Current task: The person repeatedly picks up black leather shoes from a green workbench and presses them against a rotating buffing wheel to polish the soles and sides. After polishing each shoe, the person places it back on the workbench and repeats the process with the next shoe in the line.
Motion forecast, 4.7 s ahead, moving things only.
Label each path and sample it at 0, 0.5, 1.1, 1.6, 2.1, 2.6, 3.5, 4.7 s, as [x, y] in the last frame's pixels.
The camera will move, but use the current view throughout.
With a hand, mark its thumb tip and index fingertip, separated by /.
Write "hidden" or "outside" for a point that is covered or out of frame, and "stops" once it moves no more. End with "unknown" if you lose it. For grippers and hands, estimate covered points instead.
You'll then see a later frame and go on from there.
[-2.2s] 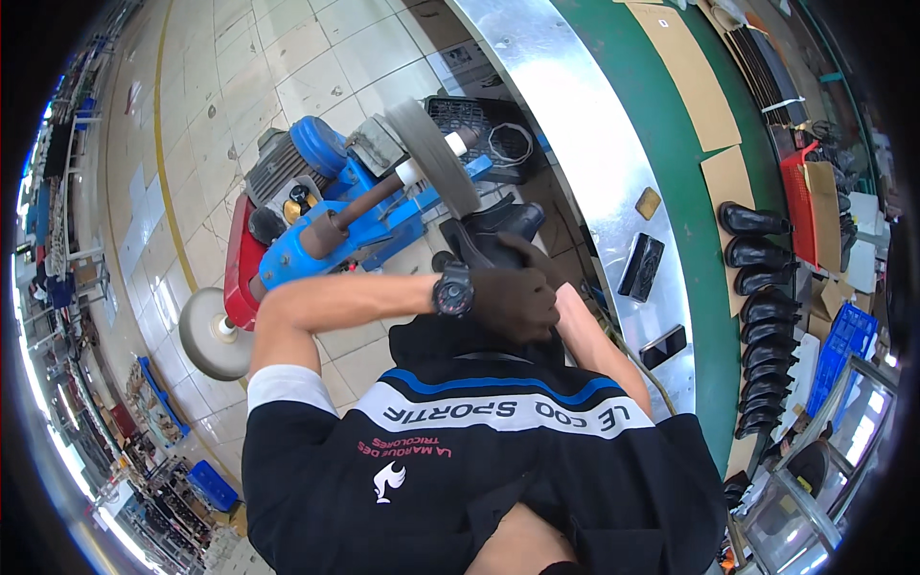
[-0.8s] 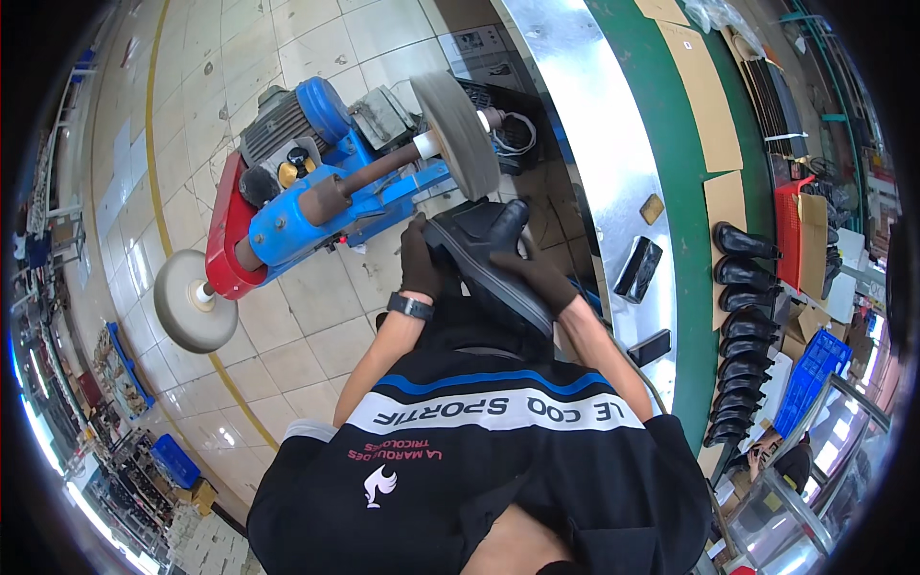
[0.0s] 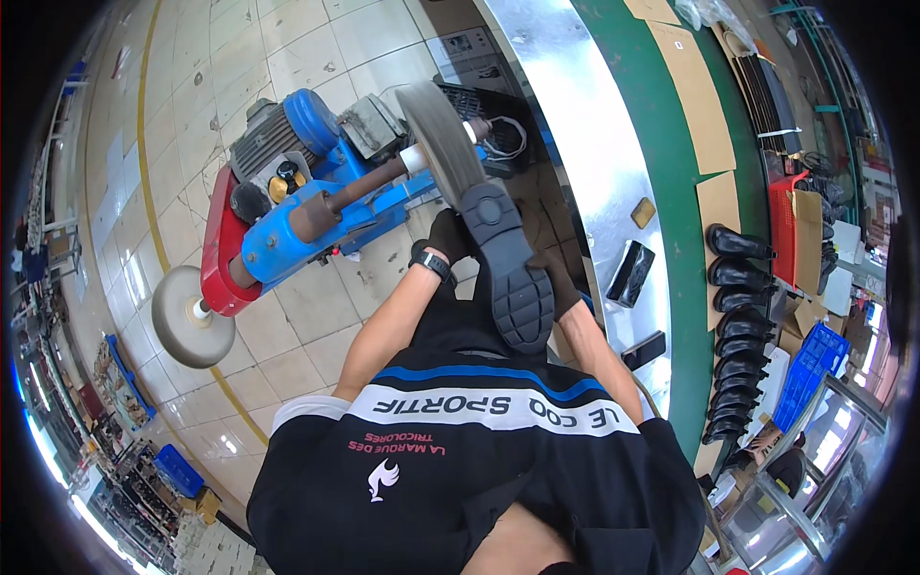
black leather ankle boot: [506, 266] [508, 247] [479, 234] [475, 225] [452, 237] [603, 251] [729, 216] [734, 223]
left hand: [483, 233]/[483, 214] [462, 224]/[466, 200] [439, 199]/[451, 202] [435, 213]/[443, 207] [409, 255]/[421, 242] [538, 234]/[546, 217] [504, 237]/[506, 226] [402, 311]/[403, 308]
right hand: [531, 259]/[505, 246] [546, 246]/[490, 238] [508, 222]/[466, 213] [490, 210]/[472, 215] [479, 220]/[461, 226] [615, 266]/[611, 263] [684, 193]/[682, 191] [636, 247]/[659, 252]

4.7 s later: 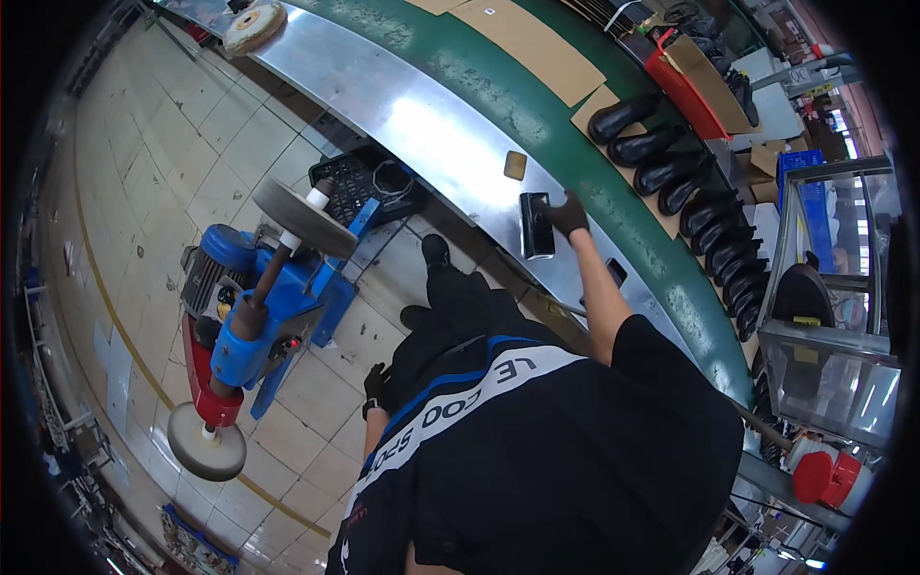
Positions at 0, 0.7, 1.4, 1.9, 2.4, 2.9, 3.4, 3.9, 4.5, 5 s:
black polishing wax block: [536, 226] [402, 253] [363, 265] [380, 230] [523, 196] [524, 204] [520, 212] stops
left hand: [376, 366]/[380, 364] [345, 352]/[352, 350] [350, 411]/[351, 405] [334, 413]/[341, 408] [339, 414]/[338, 415] [224, 462]/[228, 457] [227, 457]/[232, 453] [227, 459]/[232, 456] stops
right hand: [536, 201]/[567, 192] [424, 272]/[420, 237] [372, 292]/[380, 254] [400, 244]/[405, 209] [529, 199]/[540, 196] [523, 206]/[534, 208] [519, 207]/[529, 212] [524, 208]/[533, 210] [523, 202]/[532, 208] [522, 210]/[530, 210]

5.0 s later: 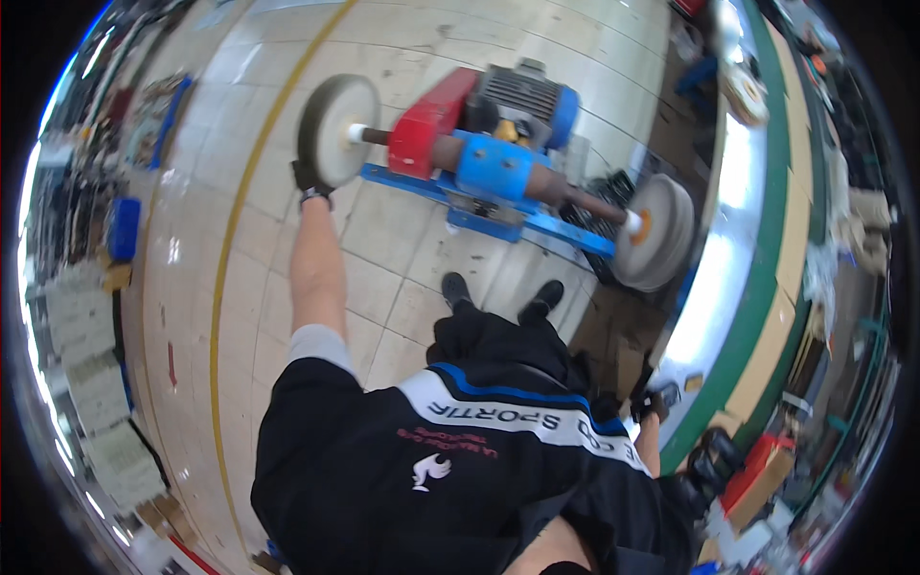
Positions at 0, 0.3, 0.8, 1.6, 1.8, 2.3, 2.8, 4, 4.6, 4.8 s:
left hand: [312, 162]/[310, 164] [385, 239]/[393, 247] [432, 283]/[433, 281] [430, 311]/[429, 305] [428, 305]/[429, 304] [452, 260]/[456, 264] [439, 301]/[439, 291] [442, 282]/[445, 285] stops
right hand: [655, 390]/[654, 394] [652, 390]/[655, 405] [657, 387]/[670, 407] [608, 256]/[636, 262] [611, 262]/[634, 269] [609, 261]/[627, 267] [612, 262]/[624, 270] [614, 261]/[622, 269] [617, 258]/[639, 265] [617, 258]/[646, 268]

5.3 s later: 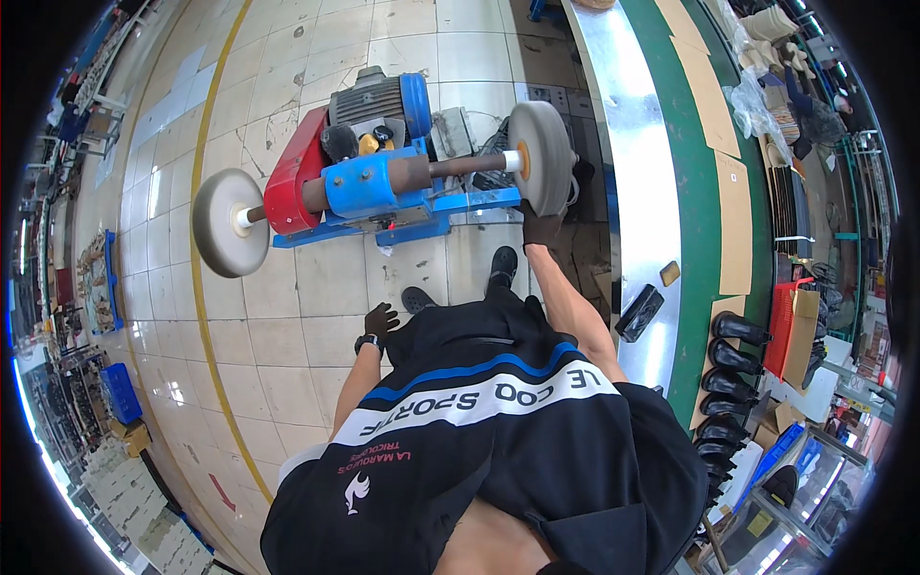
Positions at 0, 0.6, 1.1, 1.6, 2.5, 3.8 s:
right hand: [523, 200]/[559, 195] [524, 198]/[557, 193] [527, 188]/[561, 186] [528, 200]/[562, 197] [530, 196]/[564, 192] [508, 196]/[535, 190]

